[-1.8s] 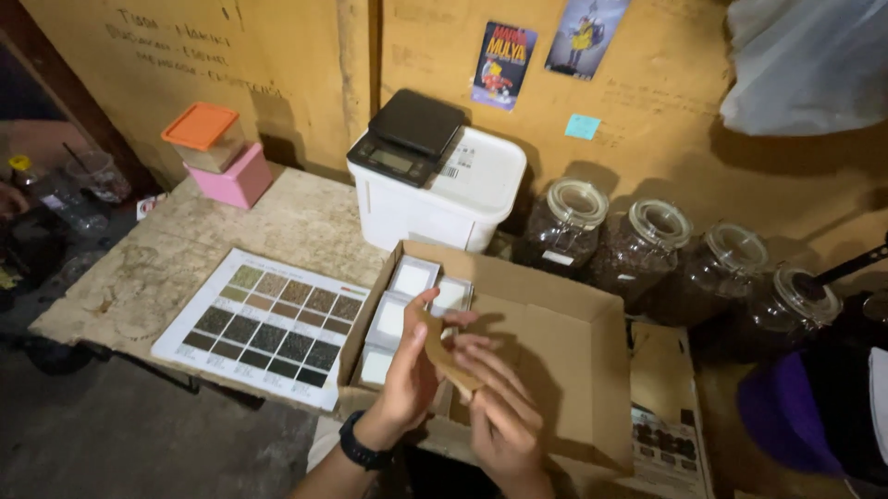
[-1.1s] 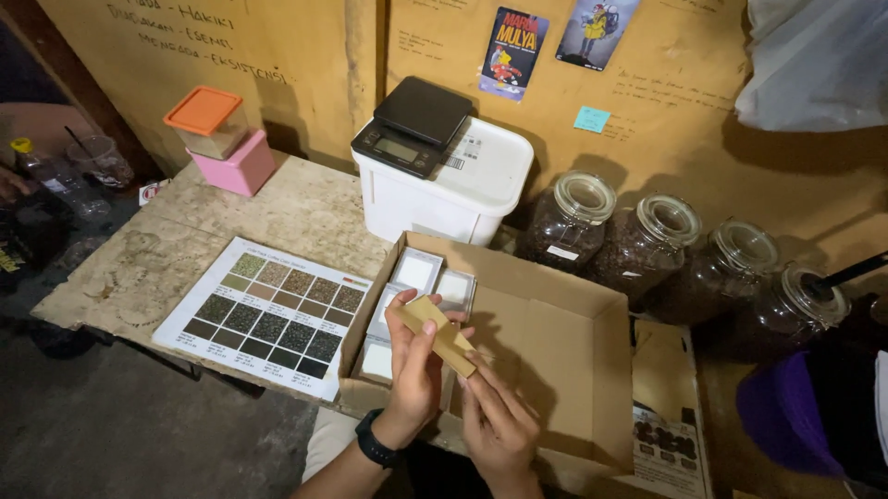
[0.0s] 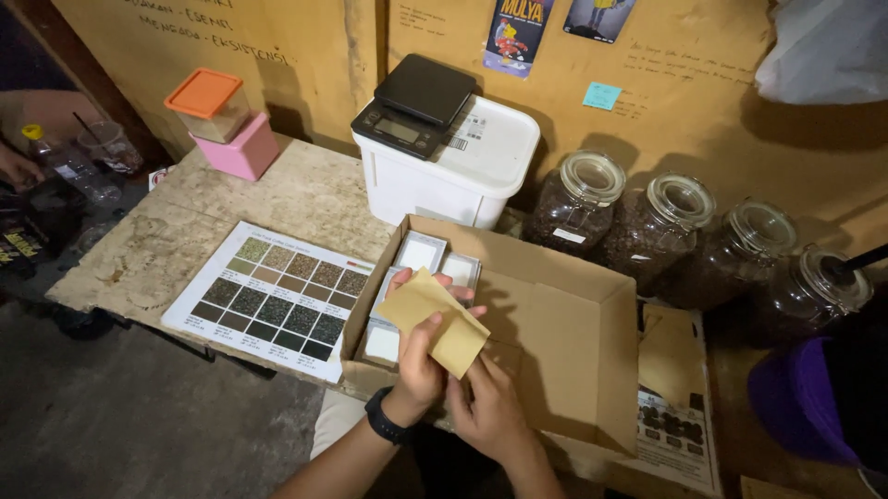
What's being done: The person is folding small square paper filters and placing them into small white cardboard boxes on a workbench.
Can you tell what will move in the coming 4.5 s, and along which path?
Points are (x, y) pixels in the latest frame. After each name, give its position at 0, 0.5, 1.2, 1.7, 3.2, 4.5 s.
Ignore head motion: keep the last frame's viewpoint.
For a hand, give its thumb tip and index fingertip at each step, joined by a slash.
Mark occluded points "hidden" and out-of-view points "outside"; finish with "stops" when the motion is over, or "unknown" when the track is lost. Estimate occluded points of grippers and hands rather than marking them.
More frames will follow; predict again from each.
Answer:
kraft paper pouch: (434, 322) (438, 326) (434, 331) (385, 304) (387, 297) (382, 294)
white square paper filter: hidden hidden hidden (443, 313) (484, 271) (436, 302)
left hand: (438, 314)/(415, 275) (446, 322)/(421, 277) (443, 341)/(413, 280) (361, 293)/(359, 275) (364, 286)/(364, 270) (369, 297)/(345, 274)
right hand: (453, 372)/(444, 343) (460, 385)/(453, 374) (442, 395)/(440, 381) (477, 319)/(464, 306) (490, 259)/(486, 246) (441, 300)/(439, 305)

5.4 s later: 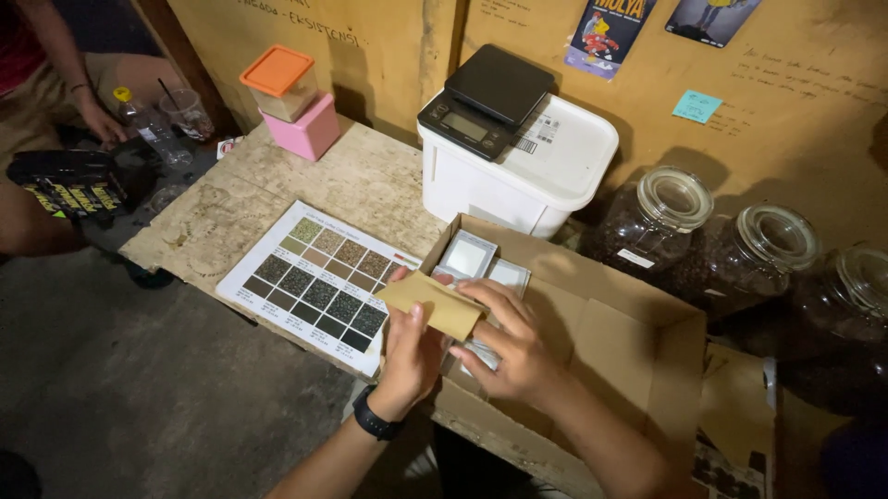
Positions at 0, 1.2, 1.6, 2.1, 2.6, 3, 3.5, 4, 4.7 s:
kraft paper pouch: (431, 305) (496, 304) (497, 307) (491, 341) (484, 355) (491, 328) (498, 302) (493, 329) (493, 380)
left hand: (410, 306)/(403, 272) (500, 349)/(493, 320) (500, 343)/(495, 327) (492, 341)/(492, 353) (466, 309)/(481, 334) (491, 333)/(485, 354) (482, 320)/(476, 359) (474, 315)/(482, 334) (490, 322)/(495, 341)
right hand: (451, 342)/(458, 328) (508, 283)/(516, 274) (505, 278)/(504, 300) (491, 307)/(502, 330) (483, 309)/(483, 329) (497, 284)/(511, 315) (500, 317)/(499, 327) (507, 324)/(495, 336) (502, 347)/(501, 369)

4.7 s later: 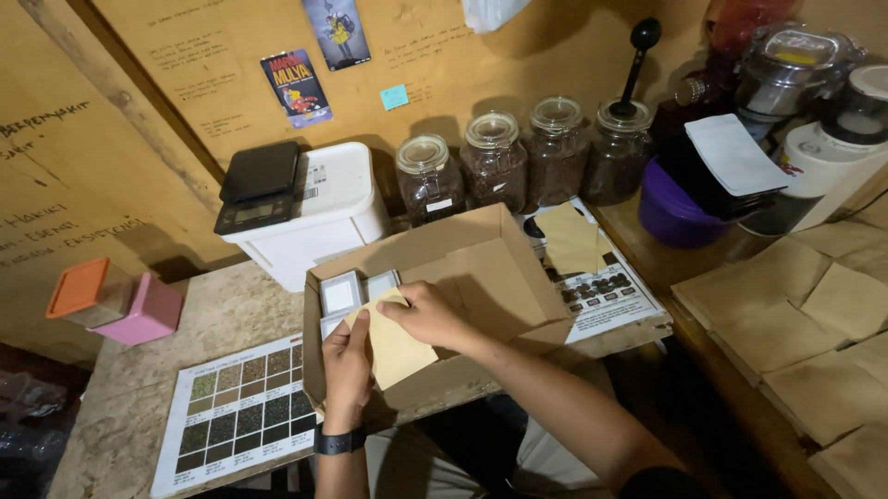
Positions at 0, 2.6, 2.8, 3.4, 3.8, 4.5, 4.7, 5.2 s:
kraft paper pouch: (393, 340) outside outside hidden hidden hidden hidden hidden
kraft paper pouch: (572, 240) (572, 240) (572, 240) (570, 236) (577, 236) (497, 271) (452, 285) (446, 293)
left hand: (363, 307)/(378, 317) (416, 333)/(403, 331) (436, 315)/(415, 320) (427, 328)/(418, 333) (429, 328)/(420, 335) (425, 330)/(412, 335) (426, 333)/(415, 338) (411, 314)/(405, 321)
right hand: (380, 314)/(393, 329) outside outside/(882, 293) (584, 275)/(573, 252) (586, 259)/(578, 254) (531, 268)/(530, 261) (479, 282)/(480, 277) (468, 294)/(467, 286)

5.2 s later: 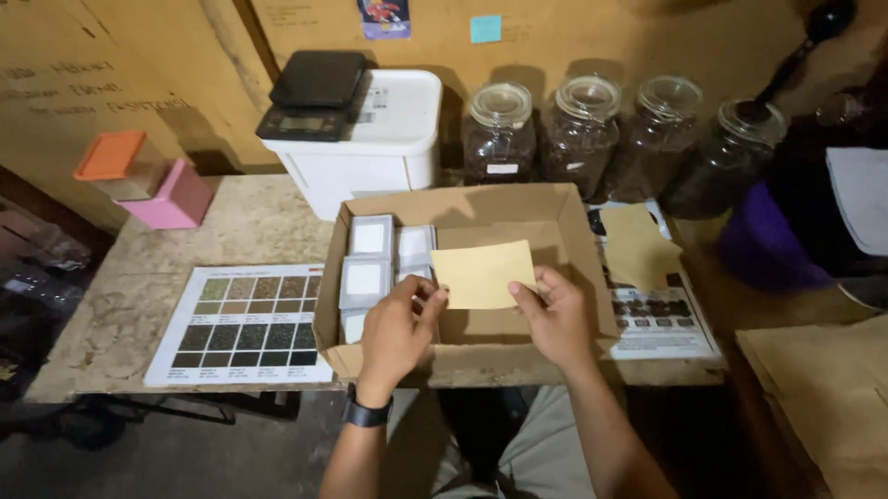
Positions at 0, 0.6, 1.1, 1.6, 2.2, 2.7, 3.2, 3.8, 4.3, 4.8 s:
kraft paper pouch: (483, 274) (475, 296) (461, 289) (415, 286) (420, 287) (398, 288) (415, 275) (402, 275) (385, 288) (393, 287)
left hand: (444, 292)/(434, 295) (438, 309)/(424, 325) (421, 299)/(412, 319) (419, 297)/(413, 306) (422, 299)/(416, 303) (411, 301)/(404, 319) (406, 302)/(403, 317) (414, 319)/(413, 302) (367, 282)/(355, 242) (371, 281)/(390, 242)
right hand: (511, 286)/(512, 277) (513, 287)/(512, 301) (491, 289)/(490, 283) (422, 316)/(415, 291) (423, 316)/(422, 295) (434, 294)/(429, 290) (435, 314)/(410, 318) (419, 321)/(421, 306) (420, 328)/(401, 319) (411, 336)/(395, 328)

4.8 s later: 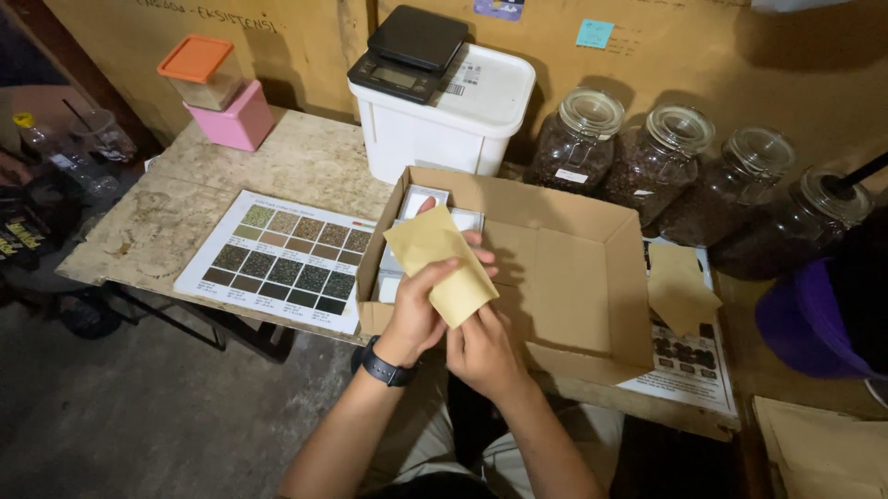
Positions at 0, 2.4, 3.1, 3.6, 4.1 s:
kraft paper pouch: (441, 265) (401, 248) stops
left hand: (450, 253)/(472, 220) (372, 218)/(391, 216) stops

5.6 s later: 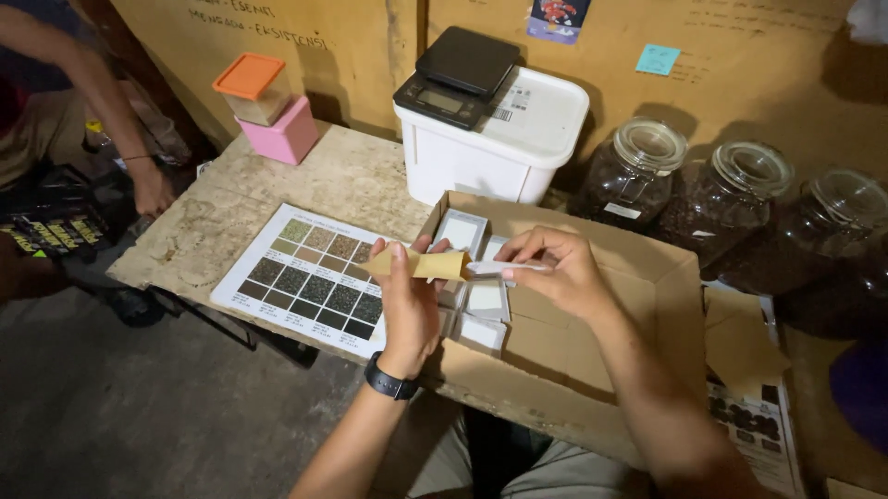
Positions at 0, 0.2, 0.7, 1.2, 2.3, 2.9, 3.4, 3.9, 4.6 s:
kraft paper pouch: (418, 263) (422, 261) (415, 262) (424, 263) (427, 261) (428, 261) (422, 263) (425, 264) (436, 268)
left hand: (390, 248)/(384, 240) (391, 248)/(383, 241) (386, 249)/(385, 240) (404, 248)/(382, 239) (408, 245)/(387, 236) (418, 243)/(394, 234) (405, 247)/(388, 235) (404, 250)/(393, 235) (431, 246)/(438, 234)
right hand: (503, 274)/(520, 263) (500, 280)/(518, 271) (500, 278)/(517, 278) (504, 272)/(511, 274) (495, 264)/(479, 257) (501, 251)/(488, 255) (498, 264)/(490, 256) (494, 263)/(487, 263) (474, 295)/(474, 290)

